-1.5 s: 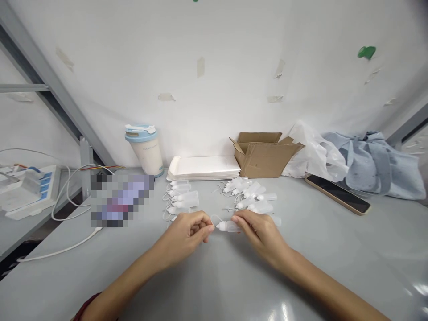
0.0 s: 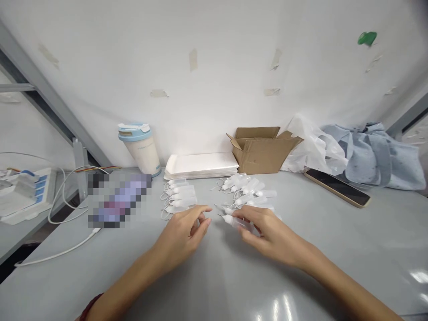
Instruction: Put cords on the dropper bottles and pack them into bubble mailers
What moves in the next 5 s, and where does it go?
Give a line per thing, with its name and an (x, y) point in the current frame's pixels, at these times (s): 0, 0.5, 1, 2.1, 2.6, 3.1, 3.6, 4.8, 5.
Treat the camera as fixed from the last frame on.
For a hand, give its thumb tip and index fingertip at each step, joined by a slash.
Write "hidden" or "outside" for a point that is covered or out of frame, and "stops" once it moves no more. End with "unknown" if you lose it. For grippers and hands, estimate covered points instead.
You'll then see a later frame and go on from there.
clear dropper bottle with white cap: (235, 222) (235, 214) (236, 213) (233, 218) (234, 223) (231, 228) (231, 227) (174, 180) (174, 180)
left hand: (209, 220)/(213, 212) (204, 209)/(211, 209) (203, 206)/(207, 214) (210, 216)/(211, 229) (211, 221)/(213, 235) (212, 227)/(212, 241) (205, 211)/(206, 233) (159, 181)/(148, 169) (163, 183)/(153, 168)
right hand: (241, 228)/(231, 222) (237, 209)/(228, 215) (238, 208)/(227, 213) (236, 213)/(226, 216) (235, 215)/(228, 225) (231, 225)/(224, 229) (236, 233)/(227, 222) (241, 219)/(235, 219) (242, 220)/(233, 219)

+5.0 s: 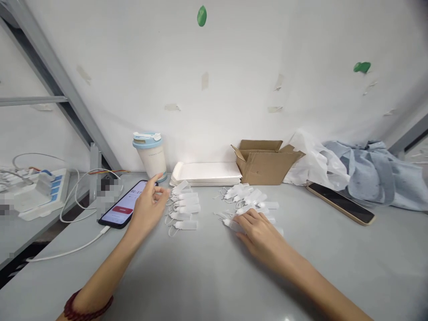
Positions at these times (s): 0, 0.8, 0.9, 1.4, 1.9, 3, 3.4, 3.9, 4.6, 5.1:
clear dropper bottle with white cap: (235, 226) (226, 218) (226, 217) (230, 213) (238, 202) (239, 206) (238, 207) (238, 208) (237, 214) (235, 207)
left hand: (170, 189)/(162, 174) (209, 220)/(207, 234) (210, 222)/(207, 238) (209, 208)/(207, 220) (221, 202)/(219, 212) (219, 206)/(219, 216) (220, 207)/(220, 218) (219, 207)/(219, 218) (220, 213)/(218, 227) (214, 200)/(220, 210)
right hand: (244, 230)/(235, 228) (240, 224)/(233, 216) (241, 224)/(234, 215) (240, 215)/(234, 208) (243, 209)/(238, 203) (244, 213)/(238, 208) (244, 213)/(238, 208) (245, 213)/(239, 208) (244, 222)/(237, 216) (244, 218)/(238, 210)

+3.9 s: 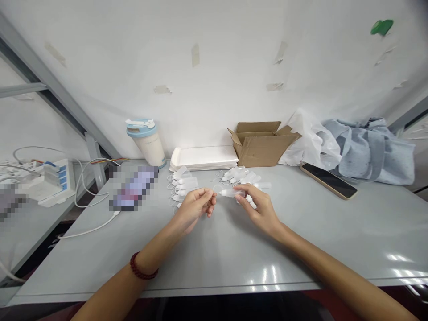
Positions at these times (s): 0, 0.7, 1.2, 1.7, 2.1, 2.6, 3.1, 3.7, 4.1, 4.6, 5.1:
clear dropper bottle with white cap: (230, 193) (229, 198) (227, 193) (193, 167) (180, 171) stops
clear dropper bottle with white cap: hidden hidden hidden hidden (245, 201) (247, 201) (243, 206) (238, 209) stops
left hand: (215, 190)/(216, 200) (217, 195)/(215, 207) (211, 185)/(217, 193) (180, 170)/(182, 174) (171, 172)/(173, 174) (188, 178)/(191, 175) (204, 190)/(209, 190) (216, 189)/(221, 193) (218, 193)/(219, 198) (220, 197)/(219, 207) (221, 199)/(220, 208)
right hand: (239, 195)/(233, 191) (238, 202)/(231, 197) (238, 199)/(232, 193) (237, 195)/(233, 190) (242, 192)/(240, 192) (241, 199)/(242, 199) (241, 208)/(235, 204) (234, 201)/(229, 203) (232, 203)/(228, 205) stops

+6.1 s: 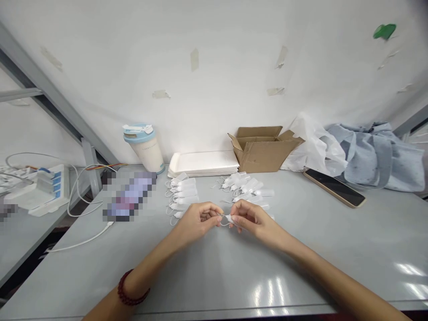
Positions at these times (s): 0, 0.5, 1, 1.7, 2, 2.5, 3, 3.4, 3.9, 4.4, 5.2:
clear dropper bottle with white cap: (238, 221) (238, 225) (183, 175) hidden hidden hidden hidden hidden hidden hidden hidden
clear dropper bottle with white cap: hidden hidden hidden hidden (232, 188) (234, 201) (233, 209) (232, 212) (233, 216) (233, 213) (218, 199)
left hand: (223, 219)/(224, 218) (227, 223)/(226, 229) (173, 176)/(173, 178) (186, 187)/(187, 174) (187, 189)/(190, 176) (206, 196)/(210, 190) (217, 207)/(217, 216) (216, 206)/(220, 215) (218, 215)/(219, 229) (222, 215)/(224, 212) (202, 196)/(204, 199)
right hand: (231, 216)/(234, 219) (230, 220)/(233, 223) (245, 198)/(241, 193) (241, 183)/(227, 180) (226, 190)/(225, 189) (232, 194)/(228, 205) (229, 201)/(228, 214) (229, 203)/(227, 216) (228, 211)/(223, 213) (228, 208)/(223, 206) (229, 206)/(226, 196)

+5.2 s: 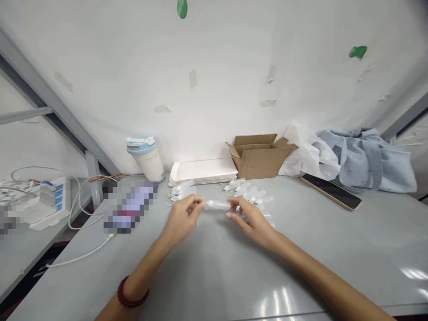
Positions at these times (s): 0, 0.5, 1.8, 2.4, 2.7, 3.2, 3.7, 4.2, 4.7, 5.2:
clear dropper bottle with white cap: (218, 206) (184, 185) hidden hidden hidden hidden hidden hidden hidden hidden
clear dropper bottle with white cap: hidden hidden (233, 204) (228, 213) (228, 211) (227, 213) stops
left hand: (203, 203)/(204, 207) (172, 187)/(173, 186) (180, 190)/(182, 185) (209, 203)/(211, 205) (211, 206)/(214, 208) (211, 207)/(212, 207) (211, 207)/(211, 200) (214, 213)/(213, 203) (215, 217)/(215, 206) (218, 219)/(218, 207)
right hand: (229, 213)/(226, 203) (228, 192)/(226, 187) (233, 208)/(229, 202) (229, 218)/(221, 210) (230, 218)/(222, 208) (229, 218)/(221, 209) (230, 218)/(221, 211) (231, 218)/(222, 216) stops

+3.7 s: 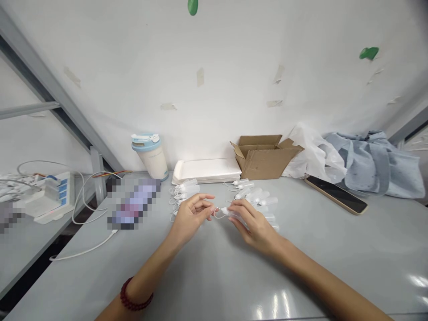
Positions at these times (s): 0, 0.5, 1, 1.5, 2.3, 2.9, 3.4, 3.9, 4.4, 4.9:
clear dropper bottle with white cap: (232, 212) (232, 214) (233, 217) (233, 215) (227, 211) (191, 190) stops
left hand: (215, 206)/(215, 199) (219, 212)/(217, 202) (220, 216)/(219, 206) (222, 218)/(222, 207) (212, 204)/(213, 212) (181, 188)/(180, 197) (178, 188)/(179, 190) (187, 190)/(189, 191) (213, 210)/(216, 203) (218, 210)/(218, 214)
right hand: (235, 218)/(226, 210) (236, 218)/(227, 216) (236, 220)/(228, 220) (235, 218)/(228, 217) (234, 216)/(227, 206) (243, 201)/(237, 195) (240, 204)/(236, 195) (239, 205)/(233, 201) (237, 204)/(233, 204) (236, 207)/(231, 205)

